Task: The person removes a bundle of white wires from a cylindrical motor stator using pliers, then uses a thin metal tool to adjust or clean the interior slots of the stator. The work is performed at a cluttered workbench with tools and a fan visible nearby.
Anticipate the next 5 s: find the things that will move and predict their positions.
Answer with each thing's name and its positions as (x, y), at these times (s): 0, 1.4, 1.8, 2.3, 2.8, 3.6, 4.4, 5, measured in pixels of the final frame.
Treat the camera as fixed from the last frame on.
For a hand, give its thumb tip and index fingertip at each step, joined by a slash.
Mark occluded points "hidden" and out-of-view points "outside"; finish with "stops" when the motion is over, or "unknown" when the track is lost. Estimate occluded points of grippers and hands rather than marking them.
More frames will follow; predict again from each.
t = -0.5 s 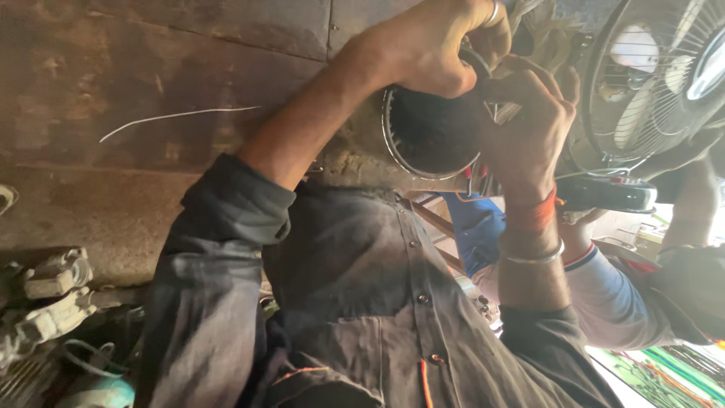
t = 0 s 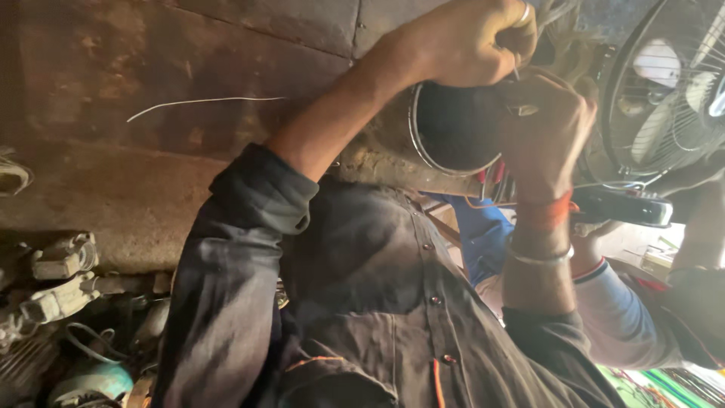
cylindrical motor stator: (462, 120) (453, 127) (454, 131) (453, 121) (468, 124) (449, 122) (447, 127) (462, 131)
thin metal tool: (518, 79) hidden hidden hidden (568, 107) (532, 117) (541, 109) (549, 103)
left hand: (501, 61)/(519, 51) (519, 39)/(503, 47) (509, 39)/(492, 42) (537, 20)/(501, 40) (486, 92)/(524, 74) (463, 93)/(503, 82) (473, 86)/(516, 82) (508, 89)/(534, 86)
right hand: (495, 107)/(502, 94) (492, 114)/(488, 94) (488, 113)/(483, 99) (503, 116)/(497, 102) (577, 152)/(591, 145) (549, 122)/(574, 107) (498, 113)/(509, 96) (558, 117)/(568, 115)

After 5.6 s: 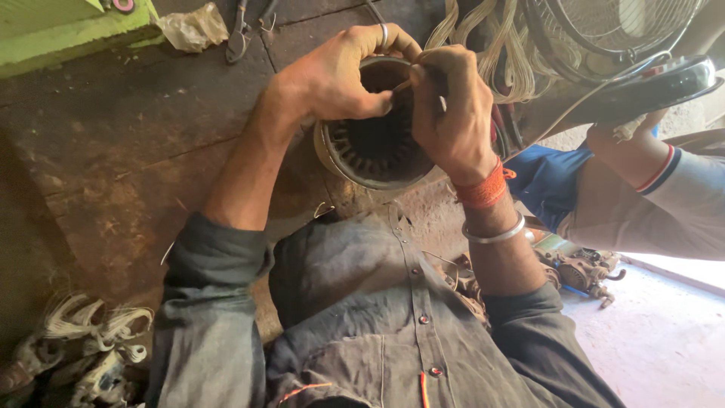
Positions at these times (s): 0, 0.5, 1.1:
thin metal tool: (406, 85) (426, 103) hidden
left hand: (391, 97)/(416, 59) (387, 92)/(417, 61) (369, 77)/(408, 59)
right hand: (417, 67)/(427, 56) (400, 73)/(405, 68) (382, 75)/(390, 69)

